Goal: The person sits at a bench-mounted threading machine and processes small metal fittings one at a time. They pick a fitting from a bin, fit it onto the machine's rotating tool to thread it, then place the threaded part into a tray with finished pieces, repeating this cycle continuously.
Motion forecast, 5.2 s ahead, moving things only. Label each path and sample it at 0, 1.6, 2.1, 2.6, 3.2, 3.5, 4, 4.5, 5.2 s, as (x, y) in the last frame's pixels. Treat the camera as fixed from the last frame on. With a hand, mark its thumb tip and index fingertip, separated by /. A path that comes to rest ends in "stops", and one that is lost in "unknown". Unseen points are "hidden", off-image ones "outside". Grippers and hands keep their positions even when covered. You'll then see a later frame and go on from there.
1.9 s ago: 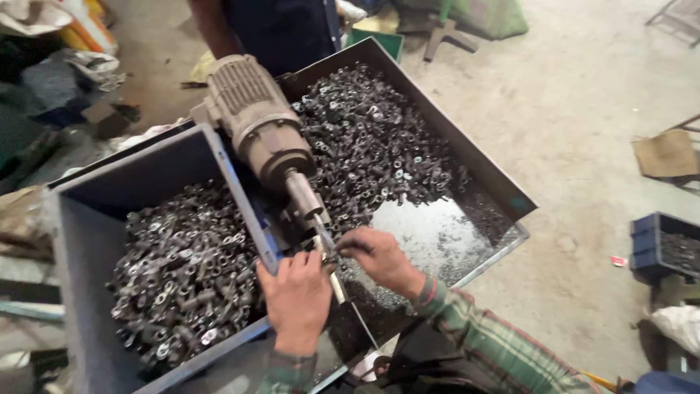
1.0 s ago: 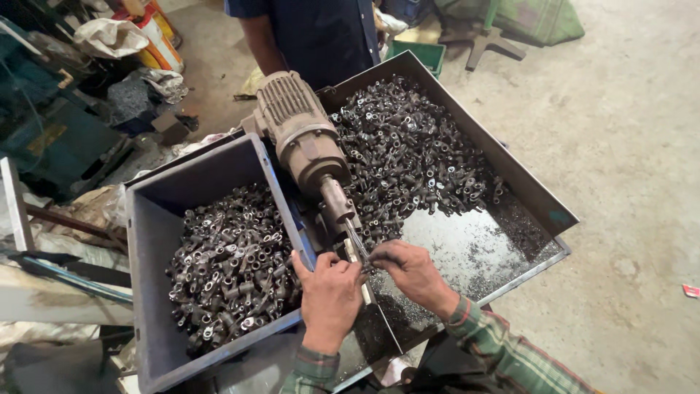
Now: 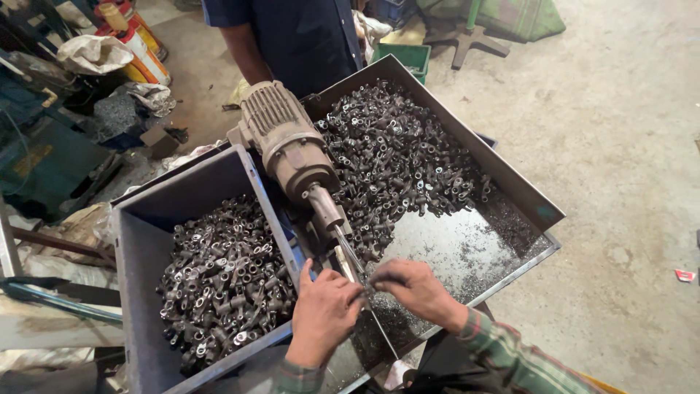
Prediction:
left hand: (363, 301)/(362, 292) (255, 275)/(259, 272) (267, 273)/(258, 267) (269, 275)/(260, 269) (275, 272)/(266, 269) stops

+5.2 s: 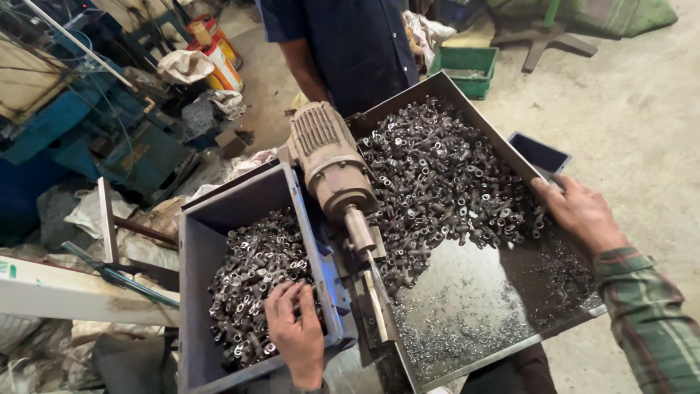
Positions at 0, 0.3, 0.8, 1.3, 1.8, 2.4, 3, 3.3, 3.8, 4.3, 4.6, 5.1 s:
small dark metal fitting: hidden hidden hidden hidden hidden hidden hidden hidden (394, 338) (386, 343) (389, 341) (405, 325)
left hand: (307, 290)/(300, 286) (302, 291)/(295, 289) (309, 294)/(305, 290) (345, 301)/(354, 299) (291, 266)/(298, 262) (302, 281)/(310, 278) (306, 287)/(310, 289) (311, 287)/(314, 286) (384, 344)/(381, 320) (381, 352)/(376, 334) (381, 354)/(379, 332) (399, 339)/(394, 320)
right hand: (535, 181)/(550, 184) (545, 182)/(550, 182) (558, 175)/(566, 181) (340, 348)/(332, 325) (672, 168)/(656, 140) (405, 263)/(411, 238) (410, 289)/(404, 264) (416, 277)/(409, 267) (402, 326)/(388, 328) (399, 350)/(392, 335) (404, 346)/(397, 332) (422, 326)/(417, 314)

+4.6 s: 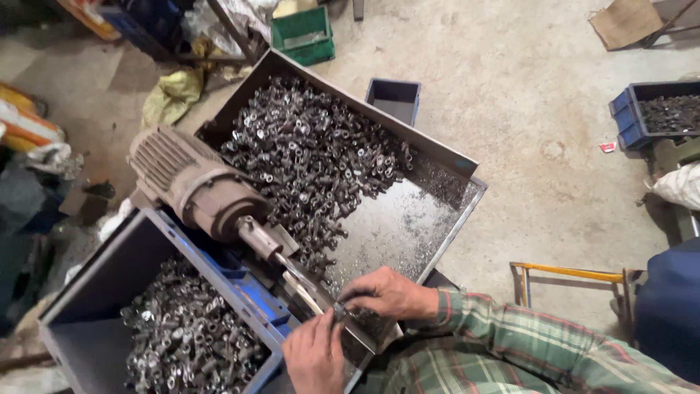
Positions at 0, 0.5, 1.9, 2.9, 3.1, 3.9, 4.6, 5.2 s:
small dark metal fitting: (339, 311) (345, 290) (301, 286) (309, 297) (305, 286) hidden hidden hidden
left hand: (338, 325)/(328, 309) (344, 305)/(333, 292) (299, 300)/(290, 290) (308, 305)/(298, 296) (306, 301)/(297, 292) (278, 308)/(280, 303) (322, 287)/(309, 281) (316, 289)/(305, 279)
right hand: (352, 308)/(342, 300) (359, 282)/(350, 275) (310, 282)/(305, 276) (317, 288)/(313, 280) (314, 284)/(310, 277) (380, 177)/(374, 159) (388, 178)/(380, 166) (393, 216)/(402, 203)

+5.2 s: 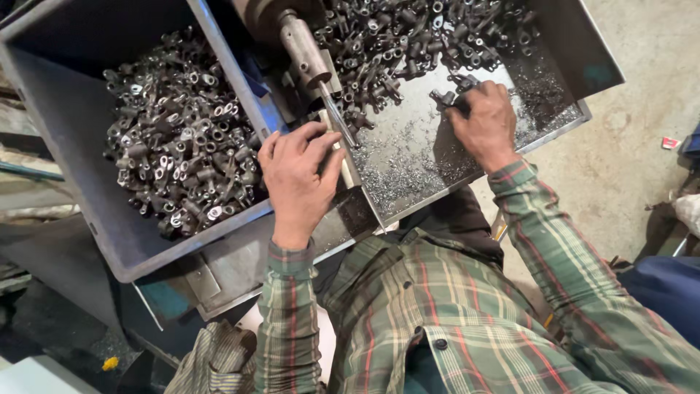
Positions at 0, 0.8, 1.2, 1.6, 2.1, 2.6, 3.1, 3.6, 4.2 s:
small dark metal fitting: (446, 101) (362, 142) (346, 121) (344, 124) (349, 150) hidden hidden hidden hidden
small dark metal fitting: (466, 83) (466, 83) (466, 83) (466, 83) (466, 83) (406, 130) (357, 145) (345, 123) (346, 125)
left hand: (344, 153)/(337, 136) (349, 155)/(346, 150) (336, 140)/(338, 135) (334, 136)/(333, 134) (322, 158)/(322, 153) (356, 156)/(341, 143) (353, 158)/(350, 153) (338, 138)/(338, 136) (340, 138)/(337, 135)
right hand: (447, 113)/(464, 104) (365, 121)/(373, 138) (350, 100)/(359, 126) (348, 98)/(335, 122) (412, 120)/(413, 127) (418, 130)/(416, 116) (379, 146)/(371, 128) (369, 124)/(361, 109) (365, 125)/(357, 107)

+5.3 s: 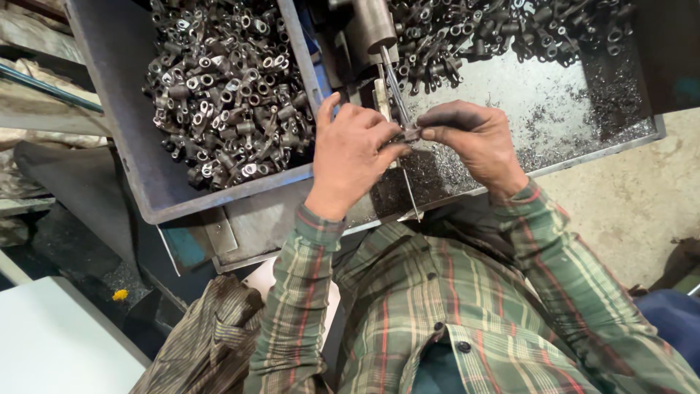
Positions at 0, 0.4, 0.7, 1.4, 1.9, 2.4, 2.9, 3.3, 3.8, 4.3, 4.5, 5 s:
small dark metal fitting: (409, 135) (404, 123) (400, 117) (410, 136) hidden hidden hidden hidden hidden hidden hidden hidden
small dark metal fitting: hidden hidden hidden hidden (418, 114) (407, 134) (405, 132) (404, 127) (398, 102) (415, 141) hidden hidden
small dark metal fitting: hidden hidden hidden hidden hidden hidden hidden hidden hidden hidden (469, 92) (408, 137)
left hand: (406, 149)/(395, 131) (395, 134)/(388, 124) (393, 128)/(385, 119) (400, 145)/(392, 134) (358, 111)/(357, 105) (405, 151)/(395, 132) (398, 144)/(389, 135) (397, 139)/(388, 131) (386, 116)/(383, 108) (389, 148)/(384, 134) (321, 105)/(321, 93) (402, 154)/(390, 132)
right hand: (431, 133)/(426, 120) (421, 118)/(424, 106) (419, 114)/(422, 102) (428, 128)/(427, 111) (412, 122)/(423, 117) (431, 126)/(432, 118) (426, 127)/(418, 116) (421, 123)/(417, 111) (417, 101)/(412, 91) (444, 146)/(442, 128) (454, 97)/(466, 84) (434, 138)/(427, 127)

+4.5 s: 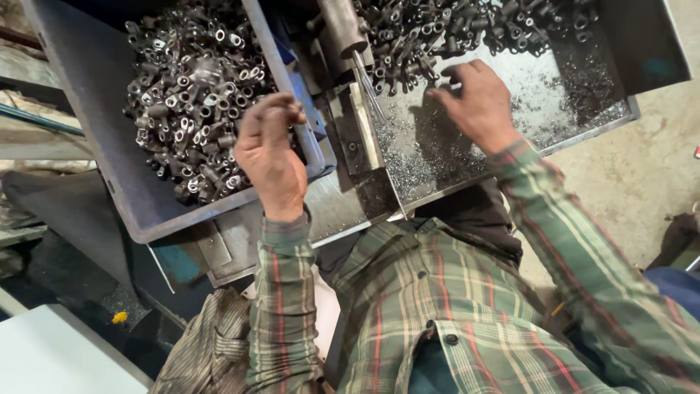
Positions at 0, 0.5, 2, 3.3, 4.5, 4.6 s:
small dark metal fitting: (448, 88) (391, 136) (387, 142) hidden hidden hidden
small dark metal fitting: hidden hidden hidden (385, 127) (356, 124) (355, 125)
left hand: (300, 111)/(299, 100) (386, 153)/(372, 133) (378, 151)/(372, 143) (371, 137)/(369, 131) (349, 135)/(343, 115) (349, 140)/(345, 122)
right hand: (434, 93)/(445, 80) (417, 135)/(408, 125) (405, 141)/(400, 128) (402, 132)/(399, 115) (368, 124)/(365, 106) (369, 132)/(366, 114)

